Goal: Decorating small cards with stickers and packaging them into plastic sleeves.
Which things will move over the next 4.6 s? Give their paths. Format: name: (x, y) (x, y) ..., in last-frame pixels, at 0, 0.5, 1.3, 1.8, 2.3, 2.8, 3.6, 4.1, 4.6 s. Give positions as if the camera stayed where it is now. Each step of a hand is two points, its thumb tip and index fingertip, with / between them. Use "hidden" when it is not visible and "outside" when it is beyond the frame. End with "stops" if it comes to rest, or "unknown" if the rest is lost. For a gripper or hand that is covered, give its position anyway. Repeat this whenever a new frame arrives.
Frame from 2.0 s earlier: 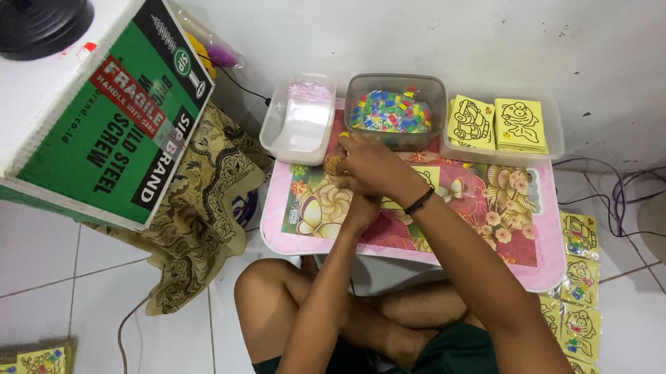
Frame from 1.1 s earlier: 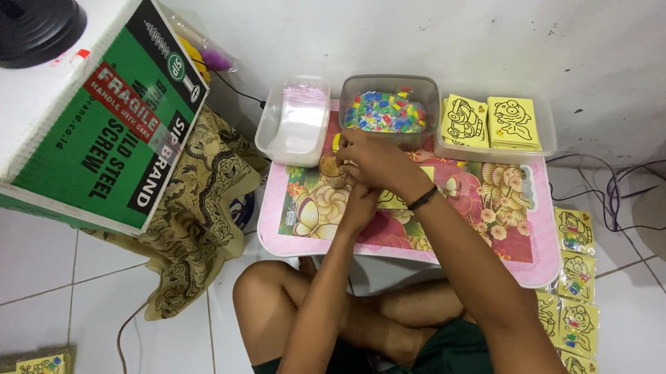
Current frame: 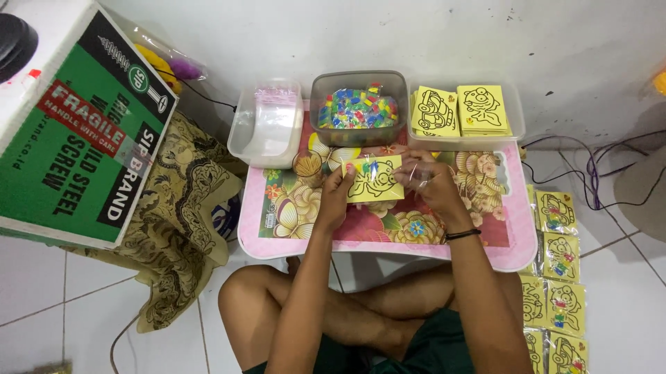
yellow fish card in clear sleeve with colorful packet: (375, 179) (374, 178) (370, 175) (372, 172) (391, 176) (387, 190) (388, 195) (390, 195) (394, 193)
wooden toothpick: (406, 172) (390, 176) hidden hidden hidden hidden hidden hidden hidden
left hand: (348, 168)/(358, 172) (351, 166)/(361, 161) (359, 175)/(358, 168) (361, 174)/(360, 165) (366, 172)/(367, 164) (368, 178)/(360, 147) (362, 169)/(366, 165) (362, 170)/(367, 174) (370, 177)/(372, 177)
right hand: (393, 180)/(396, 172) (392, 186)/(393, 176) (437, 148)/(386, 166) (423, 176)/(391, 163) (413, 159)/(441, 129) (404, 173)/(410, 144) (403, 170)/(402, 170) (403, 168)/(406, 179) (408, 164)/(410, 171)

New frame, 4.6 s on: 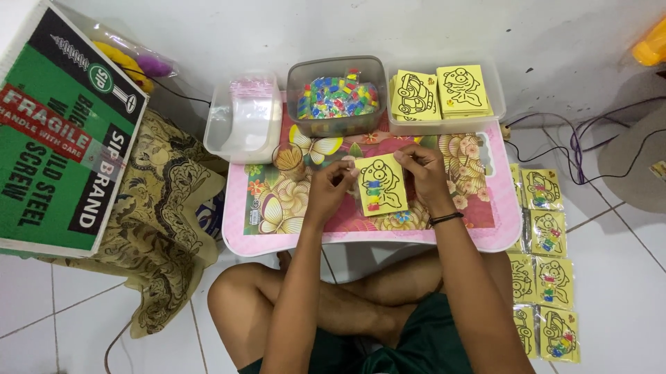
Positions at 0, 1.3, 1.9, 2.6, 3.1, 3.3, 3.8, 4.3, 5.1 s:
yellow fish card in clear sleeve with colorful packet: (381, 185) (372, 173) (386, 162) (598, 246) (564, 345) (563, 341) stops
right hand: (395, 154)/(398, 162) (379, 170)/(388, 138) (397, 155)/(398, 147) (611, 243)/(625, 239) (573, 347)/(581, 335) (538, 346)/(544, 339) (507, 334)/(515, 327) (508, 329)/(514, 320) (403, 156)/(398, 141)

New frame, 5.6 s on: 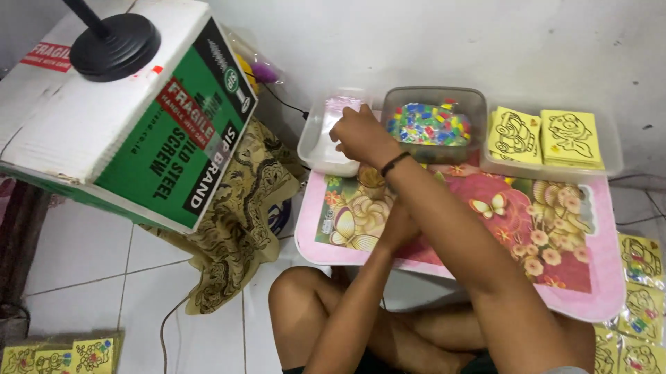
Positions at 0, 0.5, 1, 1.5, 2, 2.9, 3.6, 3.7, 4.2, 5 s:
clear plastic sleeve: (339, 130) (342, 132) (337, 128) (440, 192) (444, 201) (448, 204) (453, 201) (451, 202) (449, 199) (449, 207)
left hand: (425, 205)/(425, 201) (418, 206)/(421, 201) (424, 208)/(429, 204) (412, 182)/(439, 183) (437, 196)/(444, 196) (446, 203)/(439, 204) (451, 209)/(462, 204) (445, 207)/(460, 202) (434, 195)/(440, 178) (448, 208)/(443, 210)
right hand: (341, 149)/(341, 144) (357, 143)/(349, 143) (346, 129)/(341, 125) (449, 195)/(444, 196) (456, 195)/(462, 172) (458, 202)/(467, 176) (460, 211)/(452, 193) (463, 200)/(460, 190) (464, 202)/(459, 194) (543, 150)/(546, 141)

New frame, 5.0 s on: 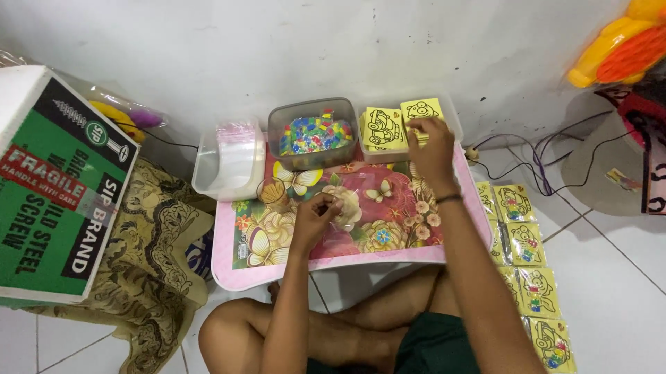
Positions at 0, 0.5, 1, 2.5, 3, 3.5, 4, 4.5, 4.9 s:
yellow fish picture card: (423, 115) (423, 120) (415, 127) (369, 196) (379, 178) (364, 189) (352, 188) (339, 191) (336, 194)
left hand: (344, 204)/(341, 206) (344, 204)/(341, 204) (340, 201)/(339, 203) (336, 198)/(344, 208) (305, 196)/(321, 197) (334, 197)/(337, 199) (337, 196)/(330, 212) (336, 201)/(332, 194) (330, 197)/(326, 190)
right hand: (407, 134)/(406, 126) (431, 139)/(425, 126) (442, 124)/(439, 125) (376, 194)/(369, 178) (400, 188)/(396, 177) (377, 191)/(378, 168) (377, 185)/(378, 172) (373, 188)/(369, 184) (373, 191)/(367, 185)

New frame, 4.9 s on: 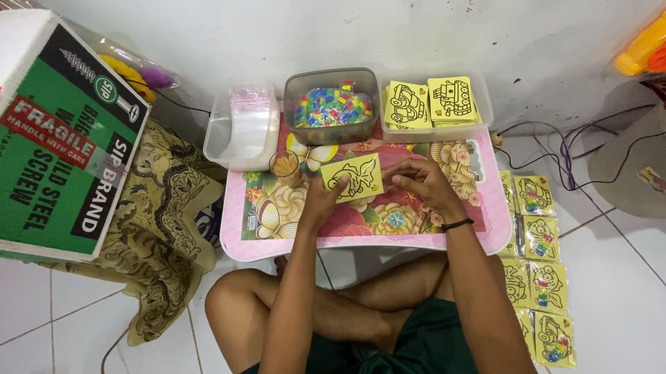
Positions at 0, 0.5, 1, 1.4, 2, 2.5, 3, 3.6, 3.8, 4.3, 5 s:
small packet of colorful pieces: hidden hidden hidden hidden (329, 122) (388, 119) (404, 166) (390, 182) (370, 183) (352, 183) (347, 180)
left hand: (345, 180)/(341, 172) (337, 173)/(348, 171) (340, 175)/(348, 172) (341, 176)/(344, 166) (337, 172)/(349, 178) (336, 173)/(345, 172) (332, 174)/(336, 166) (338, 180)/(343, 169) (334, 181)/(344, 179) (344, 182)/(349, 182) (344, 180)/(348, 186)
right hand: (393, 177)/(386, 170) (410, 160)/(405, 159) (417, 127)/(415, 119) (340, 135)/(340, 130) (340, 133)/(331, 128) (391, 120)/(388, 111) (415, 162)/(417, 142) (388, 172)/(398, 162) (379, 175)/(391, 160) (358, 177)/(359, 166) (359, 184)/(359, 176)

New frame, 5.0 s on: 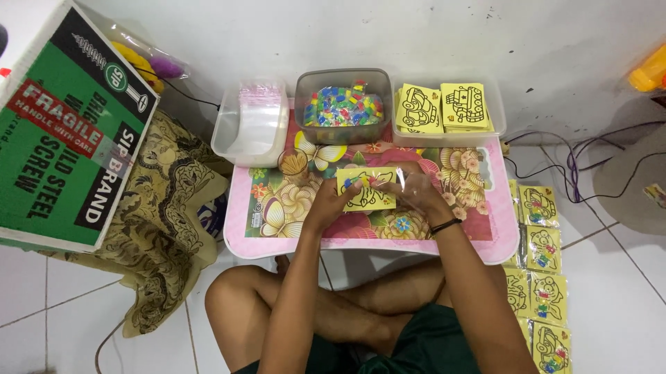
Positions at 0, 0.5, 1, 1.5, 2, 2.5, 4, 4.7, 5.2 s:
yellow fish picture card: (366, 188) (367, 189) (367, 189) (367, 191) (364, 185) (378, 179) (361, 182) stops
small packet of colorful pieces: (361, 184) (359, 180) (358, 179) (355, 179) (352, 173) hidden (348, 172) stops
wooden toothpick: hidden hidden hidden hidden hidden hidden (453, 171) (451, 170) (435, 178)
left hand: (357, 183)/(361, 190) (352, 179)/(359, 193) (354, 180)/(361, 194) (353, 178)/(359, 195) (350, 176)/(358, 191) (346, 181)/(354, 182) (346, 174)/(352, 187) stops
right hand: (373, 189)/(374, 180) (369, 181)/(373, 176) (372, 176)/(374, 173) (370, 177)/(375, 176) (457, 138)/(458, 139) (308, 178)/(298, 169) (448, 163)/(451, 171) (462, 165)/(461, 164) (446, 170)/(444, 169)

